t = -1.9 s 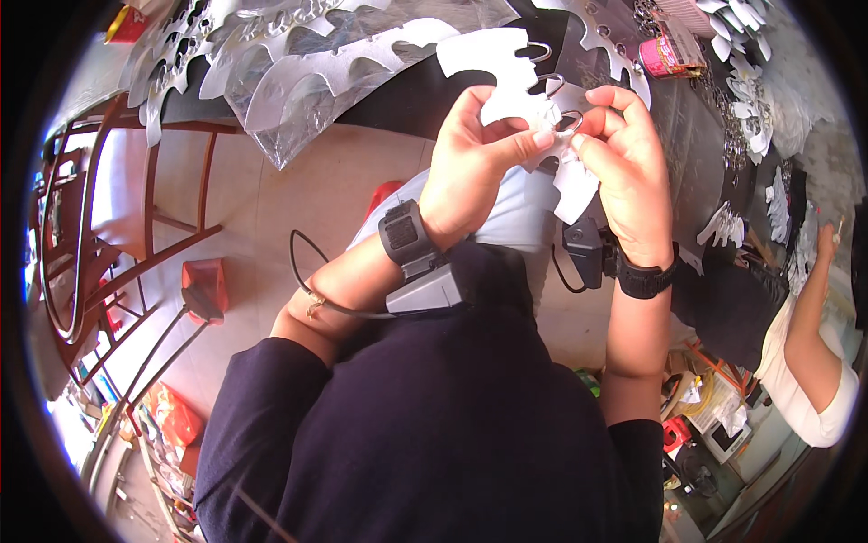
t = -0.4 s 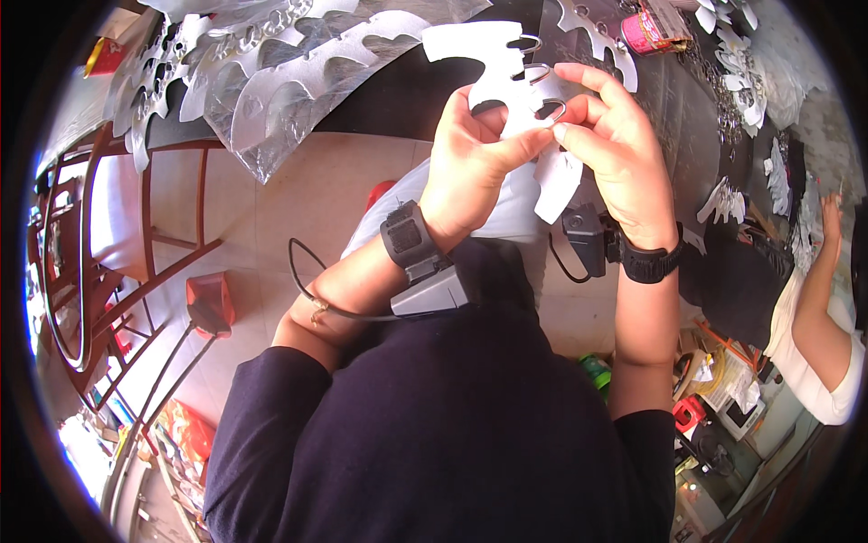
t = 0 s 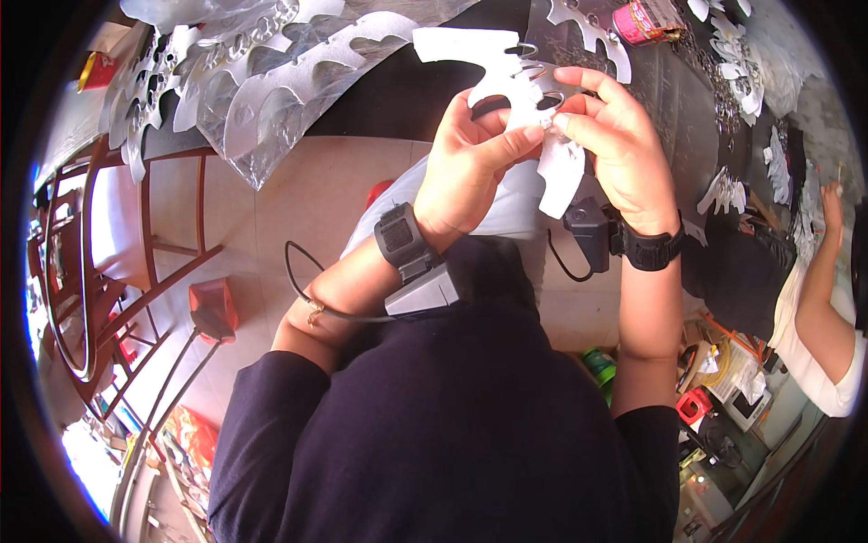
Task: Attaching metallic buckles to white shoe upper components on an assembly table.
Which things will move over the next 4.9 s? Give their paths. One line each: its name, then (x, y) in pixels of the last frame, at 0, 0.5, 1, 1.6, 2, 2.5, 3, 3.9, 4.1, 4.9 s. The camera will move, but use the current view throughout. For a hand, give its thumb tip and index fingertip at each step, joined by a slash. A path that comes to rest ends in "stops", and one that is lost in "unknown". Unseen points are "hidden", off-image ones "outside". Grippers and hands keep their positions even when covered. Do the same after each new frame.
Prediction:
white scalloped shoe upper piece with metal rings: (526, 103) (526, 107) (523, 95) (526, 98) (501, 141) (531, 143) (532, 153) (514, 146) (506, 140) (513, 145)
left hand: (534, 128)/(506, 90) (538, 130)/(514, 92) (546, 133)/(507, 85) (549, 139)/(510, 85) (505, 202)/(453, 111) (526, 207)/(475, 111) (502, 132)/(514, 113) (511, 149)/(511, 113) (529, 172)/(512, 120) (515, 170)/(510, 114)
right hand: (561, 118)/(556, 79) (589, 112)/(577, 76) (556, 129)/(556, 81) (564, 133)/(558, 89) (530, 192)/(547, 138) (549, 196)/(557, 141) (560, 194)/(559, 147) (557, 172)/(553, 126) (553, 164)/(549, 118) (554, 165)/(545, 118)

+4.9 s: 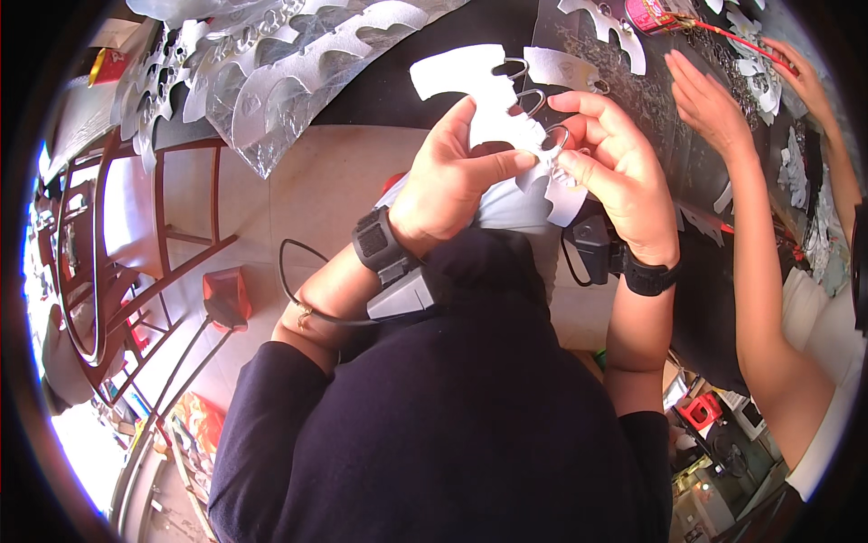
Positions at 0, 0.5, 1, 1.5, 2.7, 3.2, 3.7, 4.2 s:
white scalloped shoe upper piece with metal rings: (519, 132) (515, 131) (532, 133) (598, 116) (551, 101) (555, 92) (546, 84) (546, 84)
white scalloped shoe upper piece with metal rings: hidden hidden hidden hidden (756, 195) (725, 181) (756, 203) (769, 232)
left hand: (523, 159)/(519, 102) (525, 158)/(507, 102) (550, 159)/(528, 106) (574, 137)/(567, 103) (572, 129)/(592, 98) (608, 185)/(631, 166) (669, 214)/(691, 193) (752, 204)/(748, 198)
right hand: (563, 154)/(554, 106) (558, 158)/(548, 109) (575, 161)/(574, 115) (641, 156)/(651, 124) (703, 201)/(711, 187) (745, 196)/(755, 185) (755, 235)/(759, 232) (789, 208)/(800, 194)

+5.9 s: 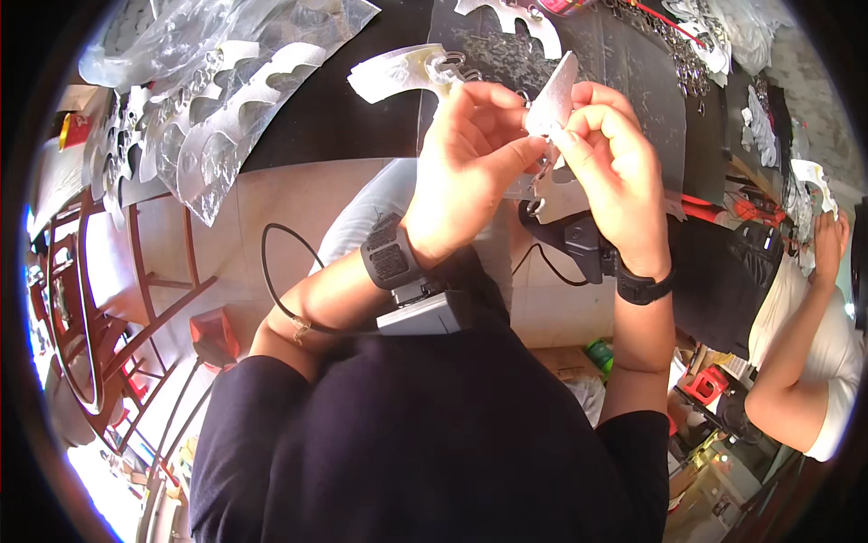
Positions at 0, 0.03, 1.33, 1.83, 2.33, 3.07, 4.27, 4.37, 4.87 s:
white scalloped shoe upper piece with metal rings: (549, 133) (544, 130) (529, 127) (524, 140) (523, 129) (518, 132) (523, 132) (524, 136) (524, 151)
left hand: (540, 144)/(528, 111) (534, 137)/(519, 103) (519, 140)/(515, 121) (526, 143)/(521, 125) (514, 146)/(507, 126) (515, 141)/(507, 118) (508, 145)/(513, 137) (512, 148)/(522, 131) (518, 148)/(526, 135)
right hand: (560, 137)/(570, 135) (558, 137)/(569, 133) (541, 141)/(568, 95) (543, 142)/(548, 113) (544, 142)/(558, 90) (550, 141)/(599, 68) (540, 142)/(552, 114) (539, 143)/(553, 113) (544, 148)/(560, 123)

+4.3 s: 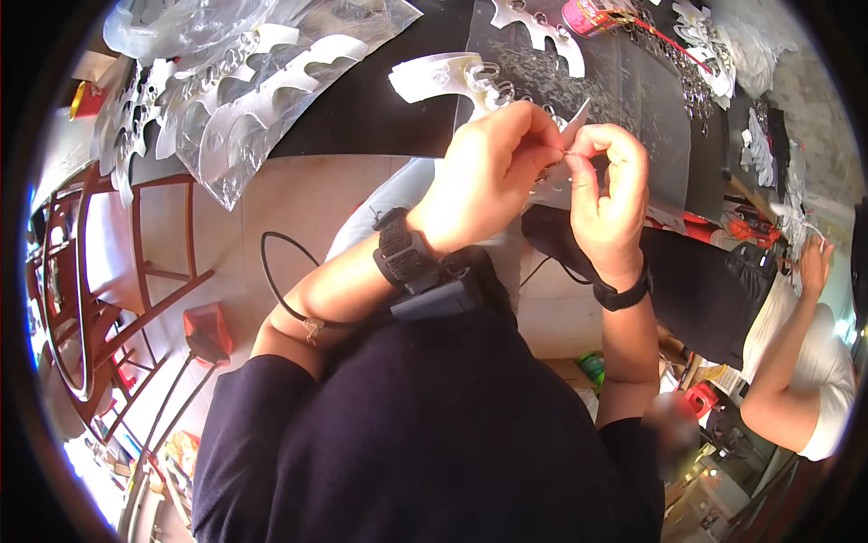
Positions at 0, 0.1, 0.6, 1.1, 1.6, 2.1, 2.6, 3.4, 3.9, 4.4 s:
white scalloped shoe upper piece with metal rings: (567, 143) (567, 146) (567, 159) (566, 151) (567, 152) (569, 145) (551, 126) (546, 163) (549, 145) (565, 161)
left hand: (543, 154)/(549, 147) (548, 157)/(558, 142) (554, 157)/(563, 146) (548, 138)/(542, 132) (542, 156)/(554, 140) (555, 146)/(555, 141) (537, 125)/(528, 124) (540, 154)/(520, 133) (543, 145)/(512, 120) (540, 151)/(539, 138)
right hand: (572, 154)/(588, 129) (572, 154)/(590, 128) (577, 159)/(596, 138) (589, 166)/(614, 133) (563, 170)/(581, 160) (565, 167)/(580, 151) (552, 158)/(563, 138) (554, 193)/(574, 158) (551, 171)/(572, 127) (566, 176)/(580, 137)

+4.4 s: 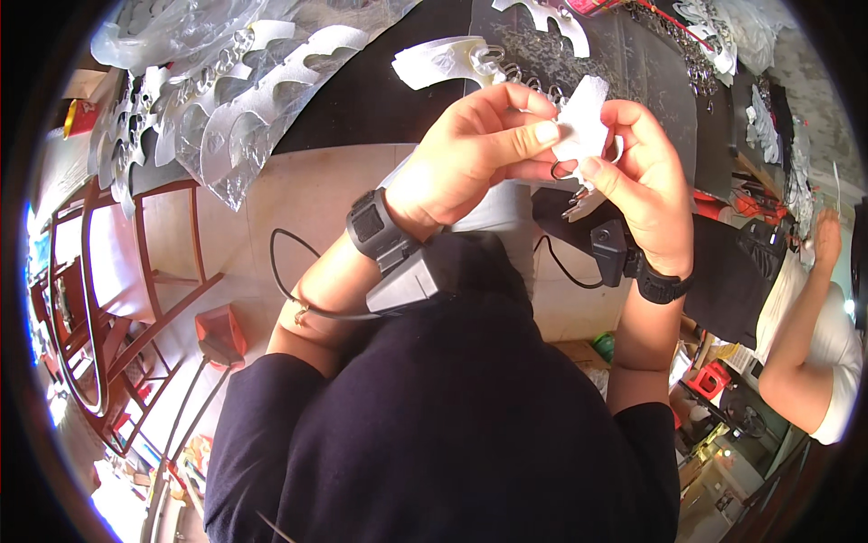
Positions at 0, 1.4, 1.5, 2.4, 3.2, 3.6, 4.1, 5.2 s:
white scalloped shoe upper piece with metal rings: (580, 143) (559, 128) (560, 129) (550, 124) (549, 120) (549, 118) (555, 121) (558, 122)
left hand: (555, 133)/(552, 119) (561, 143)/(542, 114) (559, 148)/(543, 116) (551, 144)/(519, 108) (541, 138)/(506, 101) stops
right hand: (582, 157)/(593, 117) (579, 142)/(593, 87) (579, 144)/(595, 87) (575, 149)/(575, 110) (564, 138)/(593, 68) (570, 140)/(581, 87) (560, 136)/(583, 75) (564, 137)/(576, 87)

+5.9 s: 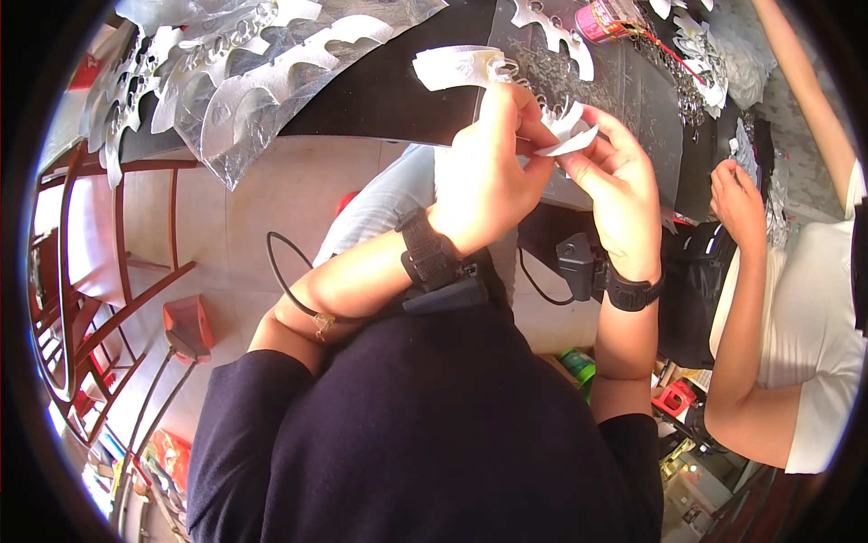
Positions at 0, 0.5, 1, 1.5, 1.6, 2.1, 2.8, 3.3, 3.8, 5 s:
white scalloped shoe upper piece with metal rings: (570, 138) (556, 133) (556, 142) (548, 142) (547, 141) (546, 138) (529, 130) (530, 124) (523, 117) (516, 111)
left hand: (545, 152)/(527, 114) (546, 150)/(516, 105) (543, 155)/(524, 110) (546, 160)/(532, 110) (551, 160)/(535, 110) (541, 163)/(531, 109) (532, 131)/(523, 79) (539, 135)/(516, 87) (533, 135)/(515, 94) (527, 125)/(517, 83)
right hand: (559, 152)/(577, 108) (569, 146)/(609, 101) (563, 151)/(577, 111) (560, 143)/(585, 116) (558, 144)/(583, 112) (552, 143)/(572, 88) (561, 162)/(581, 119) (544, 153)/(566, 115) (542, 152)/(561, 114) (537, 136)/(557, 71)

